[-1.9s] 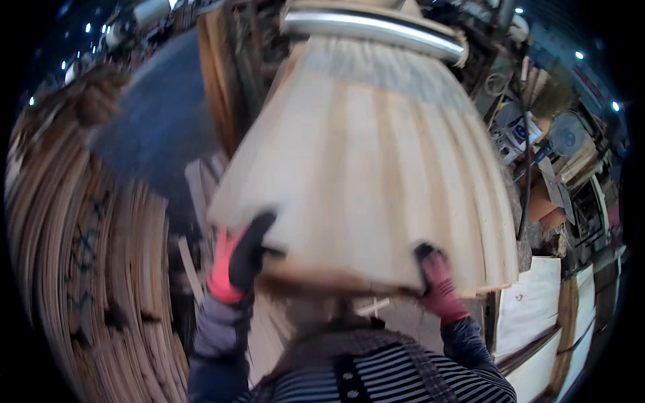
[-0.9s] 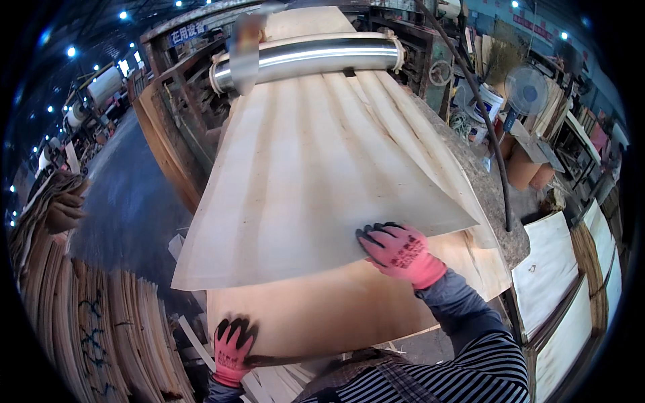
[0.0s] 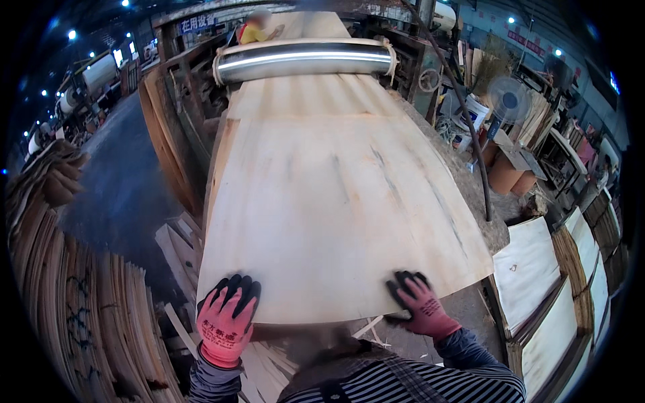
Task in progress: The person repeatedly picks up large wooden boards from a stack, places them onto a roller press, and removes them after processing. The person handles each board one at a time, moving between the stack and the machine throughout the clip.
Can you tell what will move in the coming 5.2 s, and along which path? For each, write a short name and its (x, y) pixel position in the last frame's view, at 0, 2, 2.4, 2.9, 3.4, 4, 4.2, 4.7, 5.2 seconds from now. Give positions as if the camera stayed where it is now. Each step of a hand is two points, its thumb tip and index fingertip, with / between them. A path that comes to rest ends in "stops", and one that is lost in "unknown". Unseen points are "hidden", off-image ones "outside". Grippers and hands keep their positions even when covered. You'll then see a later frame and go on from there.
pale veneer sheet with a few dark marks: (328, 207) (295, 110) hidden hidden hidden hidden hidden hidden hidden
plain cream veneer sheet: hidden (278, 255) (285, 186) (290, 136) (260, 139) hidden hidden hidden hidden
grey-streaked veneer sheet: hidden (439, 216) (439, 216) (439, 216) (288, 231) (261, 236) (308, 161) (316, 121) (291, 107)
reddish veneer sheet with two large knots: hidden hidden hidden hidden hidden hidden (328, 292) (327, 228) (321, 216)
left hand: (248, 327)/(252, 302) (159, 352)/(162, 323) (180, 299)/(189, 287) (231, 327)/(205, 307) (208, 299)/(203, 281) (143, 347)/(141, 317) (208, 316)/(195, 304) (205, 307)/(207, 300) (233, 302)/(239, 293)
right hand: (397, 326)/(399, 291) (392, 344)/(393, 321) (388, 284)/(378, 255) (342, 181)/(335, 159) (372, 312)/(367, 275) (415, 332)/(425, 301) (384, 251)/(387, 224) (334, 193)/(338, 169) (382, 326)/(388, 288)

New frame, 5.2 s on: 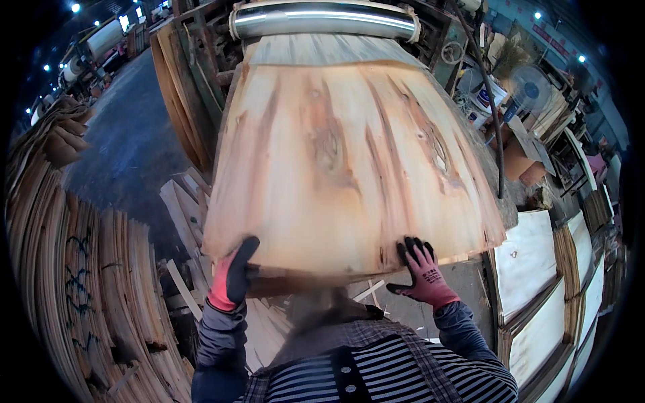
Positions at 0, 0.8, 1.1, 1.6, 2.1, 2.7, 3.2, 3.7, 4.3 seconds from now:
reddish veneer sheet with two large knots: (353, 161) (381, 96) (364, 81) (307, 76) (307, 76) hidden hidden hidden hidden
split pale veneer sheet with small knots: hidden (354, 255) (354, 255) (354, 255) (312, 191) (329, 118) (324, 127) (331, 129) (340, 134)
left hand: (247, 250)/(254, 241) (182, 255)/(222, 230) (232, 271)/(204, 254) (221, 270)/(204, 255) (155, 282)/(152, 254) (219, 225)/(213, 209) (202, 254)/(196, 251) (207, 249)/(209, 246) (236, 266)/(214, 249)
right hand: (395, 289)/(405, 249) (404, 225)/(403, 197) (381, 182)/(377, 160) (355, 176)/(355, 145) (405, 279)/(408, 247) (396, 216)/(402, 192) (379, 260)/(375, 242) (390, 246)/(380, 227) (375, 267)/(370, 250)

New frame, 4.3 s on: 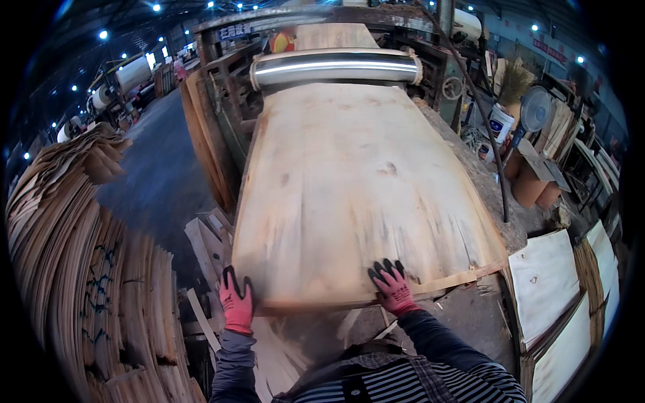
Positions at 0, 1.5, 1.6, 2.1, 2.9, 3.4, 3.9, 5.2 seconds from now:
left hand: (251, 286)/(233, 269) (375, 284)/(358, 269) (375, 284)/(359, 270) (370, 292)/(355, 275) (368, 284)/(355, 270) (400, 355)/(380, 352) unknown
right hand: (380, 294)/(374, 278) (443, 254)/(443, 234) (444, 255)/(444, 235) (443, 257)/(444, 237) (443, 255)/(444, 235) (458, 285)/(462, 266) outside unknown

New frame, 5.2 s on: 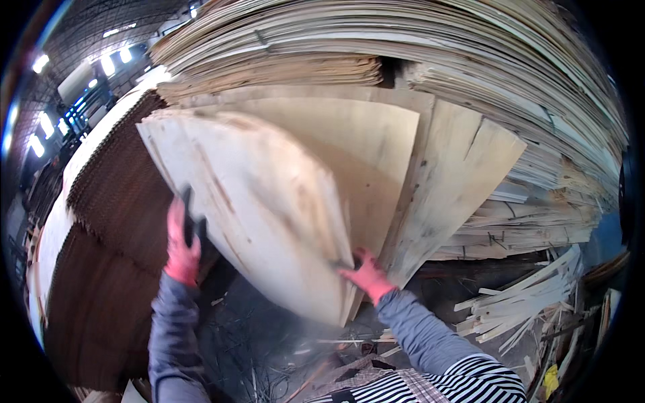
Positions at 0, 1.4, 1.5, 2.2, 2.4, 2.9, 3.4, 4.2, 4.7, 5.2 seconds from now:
bundle of pale veneer sheets: (272, 207) (418, 221) (418, 221) hidden hidden hidden hidden hidden hidden hidden
right hand: (337, 273)/(352, 249) (447, 336)/(465, 326) (470, 369)/(479, 363) outside unknown

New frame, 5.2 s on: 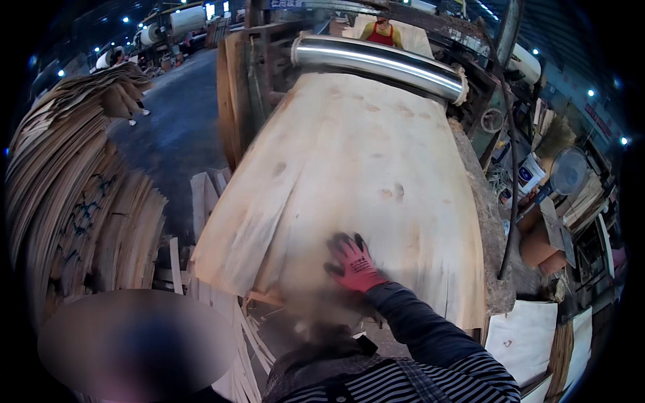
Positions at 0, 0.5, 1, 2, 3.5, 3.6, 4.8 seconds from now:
right hand: (331, 270)/(333, 243) (332, 267)/(333, 241) (352, 256)/(358, 232) (431, 247)/(445, 237) stops

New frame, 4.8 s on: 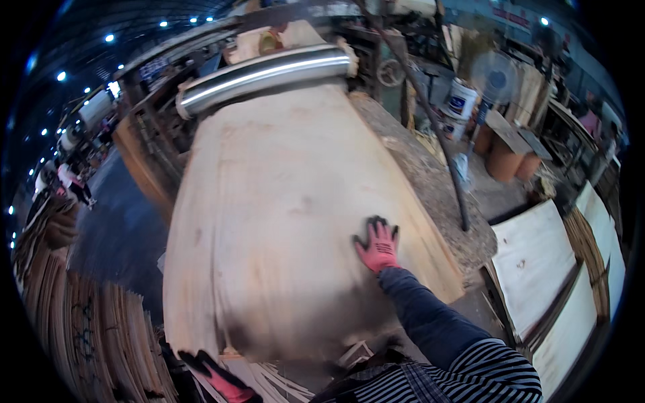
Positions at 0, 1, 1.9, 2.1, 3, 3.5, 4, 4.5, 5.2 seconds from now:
left hand: (210, 352)/(193, 344) (461, 257)/(463, 236) (475, 259)/(473, 240) (494, 263)/(491, 242) (337, 333)/(315, 314) (342, 330)/(327, 312) (342, 321)/(326, 303) (342, 321)/(325, 305) (348, 319)/(333, 303)
right hand: (358, 242)/(373, 223) (435, 299)/(432, 293) (497, 241)/(495, 235) (497, 237)/(501, 223) (384, 291)/(384, 263) (308, 341)/(295, 325) (312, 331)/(298, 317) (313, 330)/(293, 316) (312, 328)/(292, 313)

